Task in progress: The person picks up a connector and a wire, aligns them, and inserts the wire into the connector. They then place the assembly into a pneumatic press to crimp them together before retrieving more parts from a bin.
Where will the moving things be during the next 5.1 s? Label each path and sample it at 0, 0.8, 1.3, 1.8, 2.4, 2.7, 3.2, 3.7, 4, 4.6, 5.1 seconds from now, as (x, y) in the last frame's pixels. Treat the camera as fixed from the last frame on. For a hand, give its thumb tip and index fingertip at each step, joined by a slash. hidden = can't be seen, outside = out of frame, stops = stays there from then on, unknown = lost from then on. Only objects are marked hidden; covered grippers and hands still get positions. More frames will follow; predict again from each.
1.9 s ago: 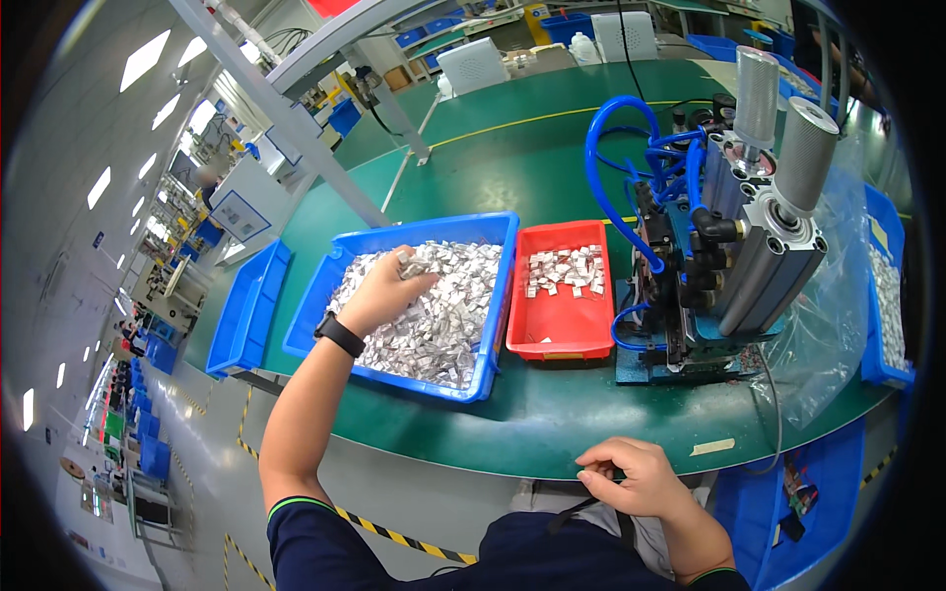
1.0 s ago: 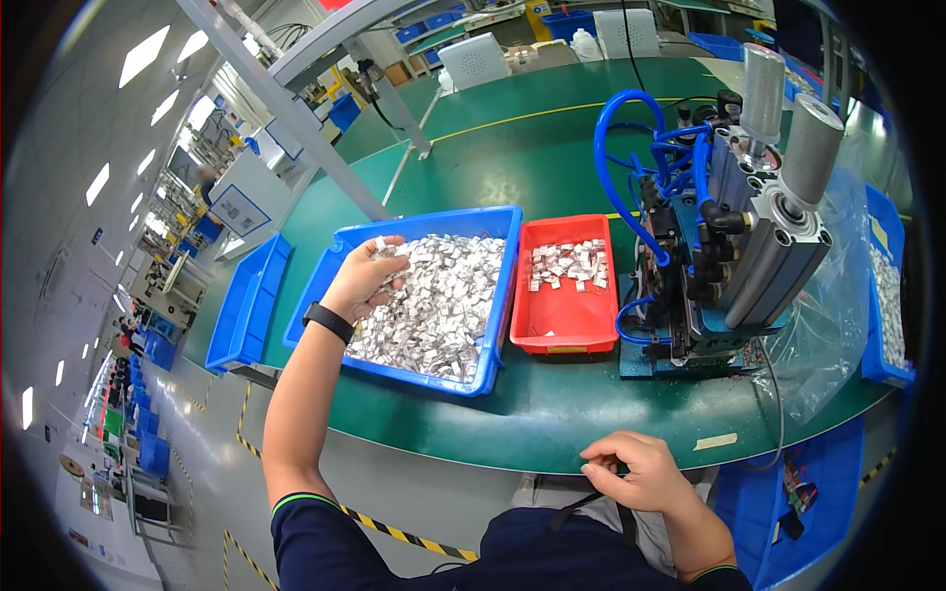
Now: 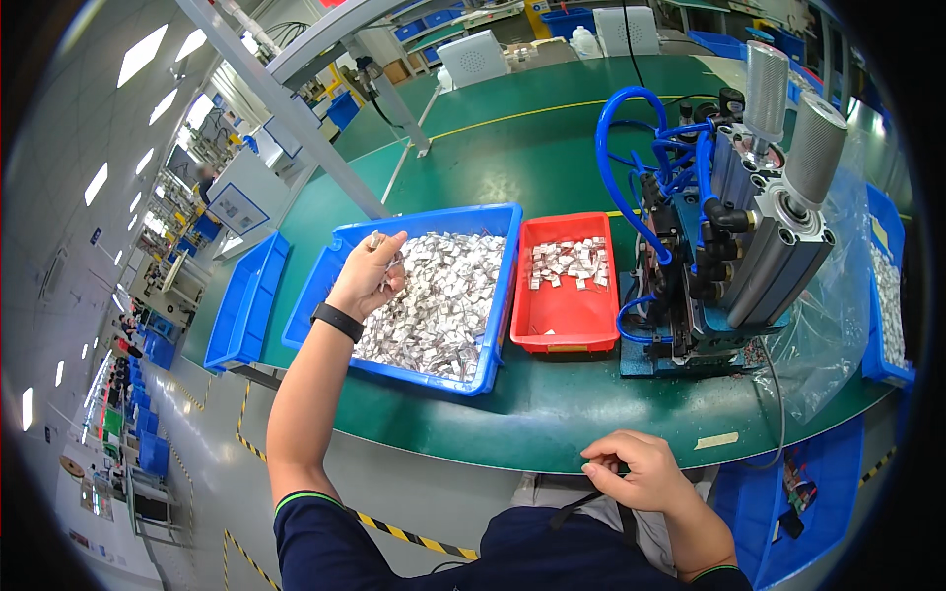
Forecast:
handful of small white wired connectors: (386, 260) (399, 259) (398, 265) (406, 269) (395, 263) (525, 378) (648, 390) (645, 414) (640, 421) (643, 385) (644, 388)
left hand: (402, 234)/(392, 248) (420, 251)/(411, 248) (394, 224)/(405, 252) (430, 258)/(414, 279) (409, 249)/(408, 266) (549, 370)/(545, 384) (674, 382)/(666, 405) (668, 372)/(660, 399) (668, 376)/(663, 402) (667, 375)/(662, 396) (670, 389)/(667, 396)
right hand: (590, 469)/(591, 455) (590, 469)/(592, 457) (591, 469)/(591, 455) (591, 469)/(592, 456) (588, 470)/(590, 456) (594, 468)/(606, 429) (651, 435)/(660, 425) (668, 417)/(667, 411) (664, 415)/(667, 412) (654, 420)/(661, 413) (696, 403)/(682, 408)

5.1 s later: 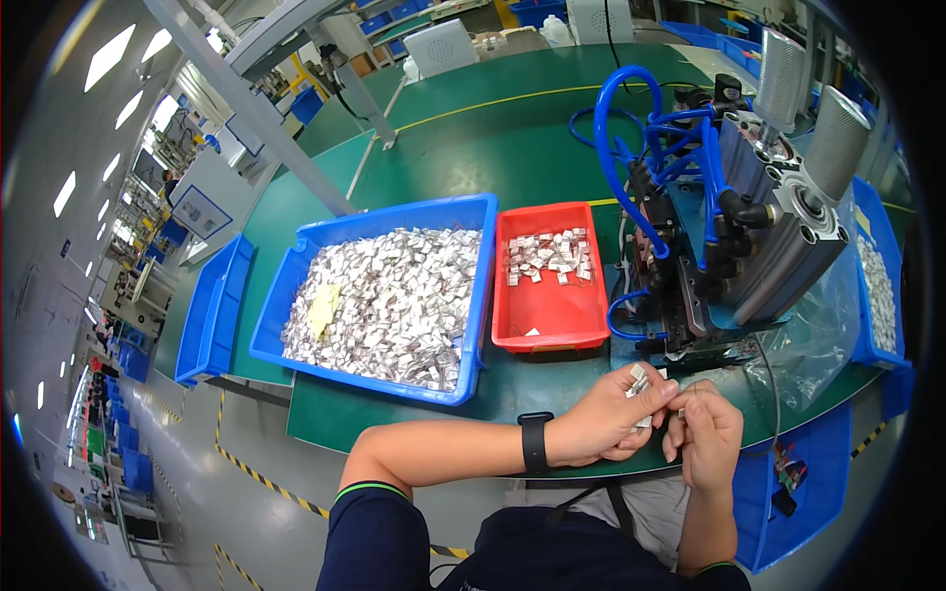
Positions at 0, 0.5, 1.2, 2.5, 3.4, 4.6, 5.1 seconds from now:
handful of small white wired connectors: (637, 386) (657, 393) (627, 374) (632, 397) stops
small white wired connector: (676, 396) (690, 399) (677, 380) (702, 375) (700, 388) (692, 428) hidden
small white wired connector: hidden hidden hidden hidden hidden (672, 416) (700, 386)
left hand: (665, 386)/(662, 393) (684, 407)/(682, 409) (666, 387)/(667, 389) (661, 405)/(661, 407) (661, 408)/(670, 392) stops
right hand: (692, 399)/(677, 404) (702, 396)/(691, 400) (729, 394)/(722, 390) (711, 364)/(707, 378) (709, 377)/(705, 379) (667, 424)/(666, 423) (708, 386)/(702, 392)

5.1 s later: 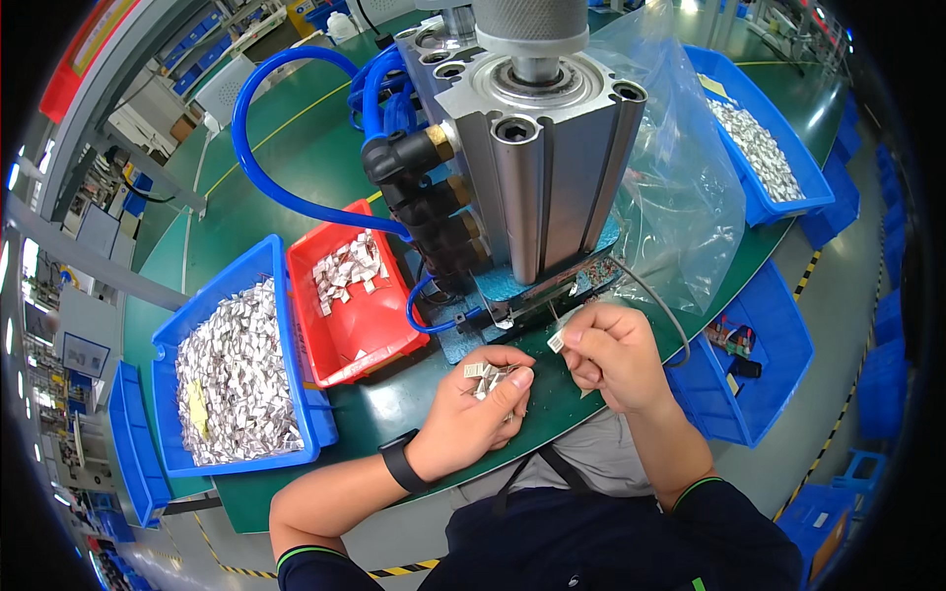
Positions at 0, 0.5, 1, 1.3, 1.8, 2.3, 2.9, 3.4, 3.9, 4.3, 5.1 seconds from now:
handful of small white wired connectors: (486, 378) (488, 378) (487, 378) (487, 376) (490, 380) (504, 395) (489, 373) stops
small white wired connector: (557, 340) (549, 323) (548, 328) (531, 357) (537, 365) (560, 368) hidden hidden hidden hidden hidden
small white wired connector: hidden hidden hidden hidden hidden (511, 373) (535, 376) (555, 322) (551, 319) (549, 342) (553, 366)
left hand: (523, 377)/(529, 366) (525, 377)/(530, 369) (525, 377)/(528, 367) (522, 373)/(526, 370) (527, 377)/(528, 378) (549, 392)/(544, 385) (516, 367)/(524, 369) (515, 365)/(526, 367) unknown
right hand: (568, 336)/(563, 344) (560, 317)/(558, 328) (559, 321)/(558, 329) (545, 357)/(541, 356) (544, 353)/(540, 354) (516, 386)/(514, 368) (545, 371)/(546, 375) (564, 319)/(573, 333) (561, 314)/(571, 329) (561, 333)/(565, 343) (561, 355)/(564, 359)

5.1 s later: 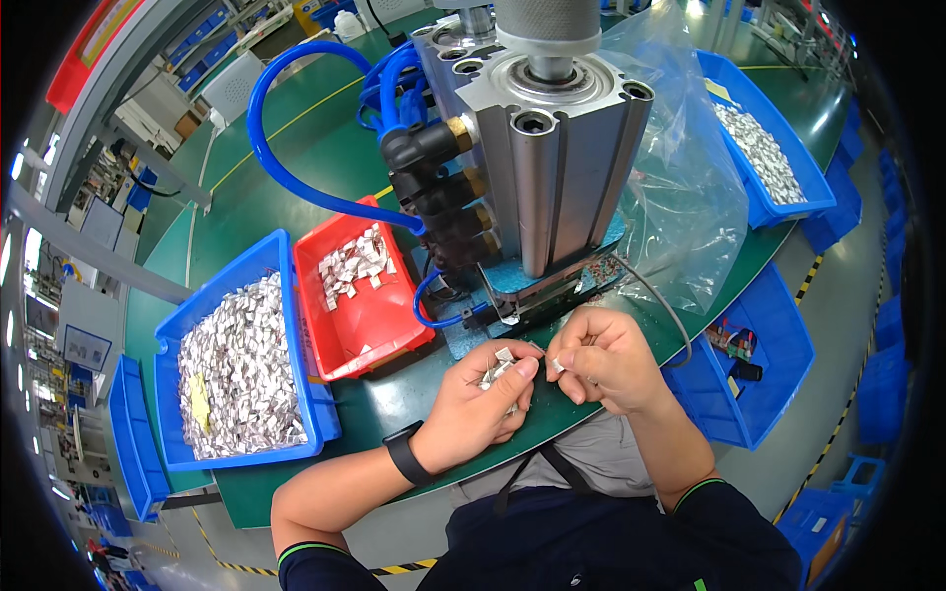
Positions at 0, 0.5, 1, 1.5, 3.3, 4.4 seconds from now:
small white wired connector: hidden hidden (513, 375) (548, 355) (560, 314) (573, 365)
left hand: (524, 365)/(535, 359) (525, 366)/(534, 363) (541, 376)/(542, 369) (527, 367)/(535, 366) (523, 361)/(536, 369) (540, 378)/(542, 344)
right hand: (566, 352)/(569, 357) (551, 366)/(557, 366) (531, 377)/(535, 364) (560, 351)/(561, 360) (568, 303)/(587, 322) (528, 379)/(523, 361)

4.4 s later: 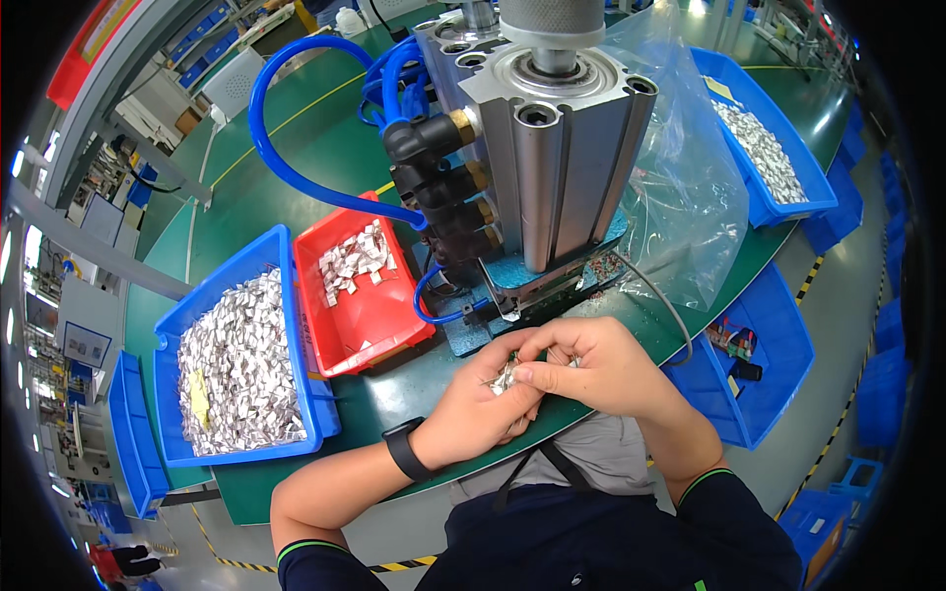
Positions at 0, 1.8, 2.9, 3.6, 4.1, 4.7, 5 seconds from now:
small white wired connector: (513, 369) (544, 316) (578, 346) hidden hidden hidden hidden
small white wired connector: hidden hidden hidden (542, 370) (540, 357) (562, 316) (558, 311)
left hand: (540, 374)/(542, 341) (528, 362)/(530, 366) (540, 380)/(535, 336) (531, 365)/(541, 365) (518, 356)/(536, 353) stops
right hand: (528, 376)/(523, 358) (558, 307)/(559, 325) (547, 350)/(549, 353) (553, 338)/(556, 346) (550, 353)/(552, 361) (571, 309)/(583, 328) (568, 302)/(581, 324)

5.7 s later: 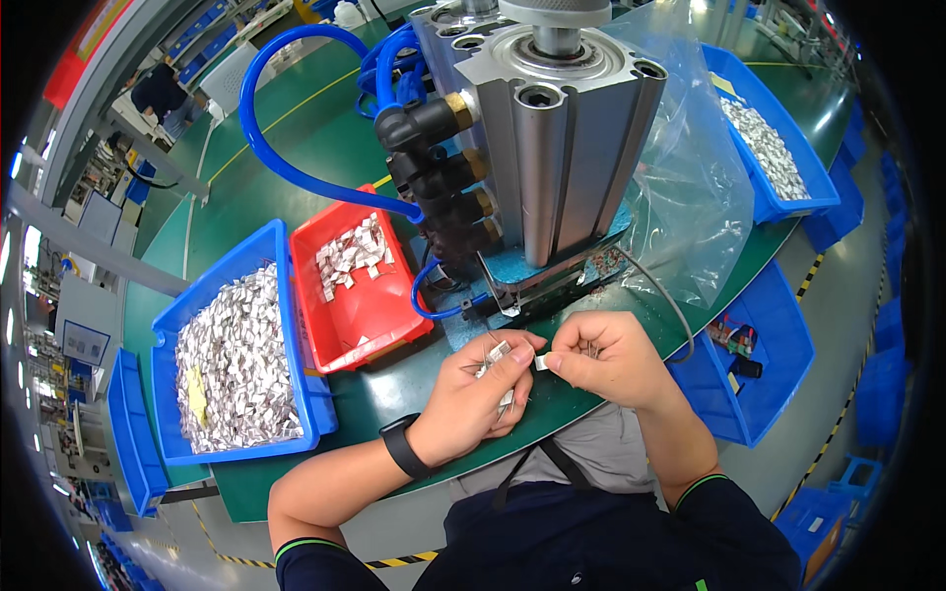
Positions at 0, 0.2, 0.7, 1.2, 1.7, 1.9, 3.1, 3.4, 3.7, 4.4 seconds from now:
handful of small white wired connectors: (495, 361) (492, 361) (504, 378) (506, 375) (503, 386) (503, 388) (493, 365) stops
small white wired connector: hidden hidden hidden (541, 358) (525, 346) (525, 343) (544, 365) (548, 362) (555, 318) (552, 311)
left hand: (520, 350)/(540, 349) (519, 350)/(536, 348) (536, 372)/(548, 379) (535, 368)/(541, 372) (509, 339)/(533, 349) (508, 335)/(538, 335) (526, 357)/(533, 354) stops
right hand: (551, 360)/(560, 364) (543, 361)/(553, 365) (562, 346)/(564, 336) (551, 349)/(551, 349) (556, 344)/(558, 346) (549, 360)/(550, 355) (550, 364)/(545, 378) (554, 357)/(551, 377) (565, 312)/(560, 336) (564, 306)/(560, 332)

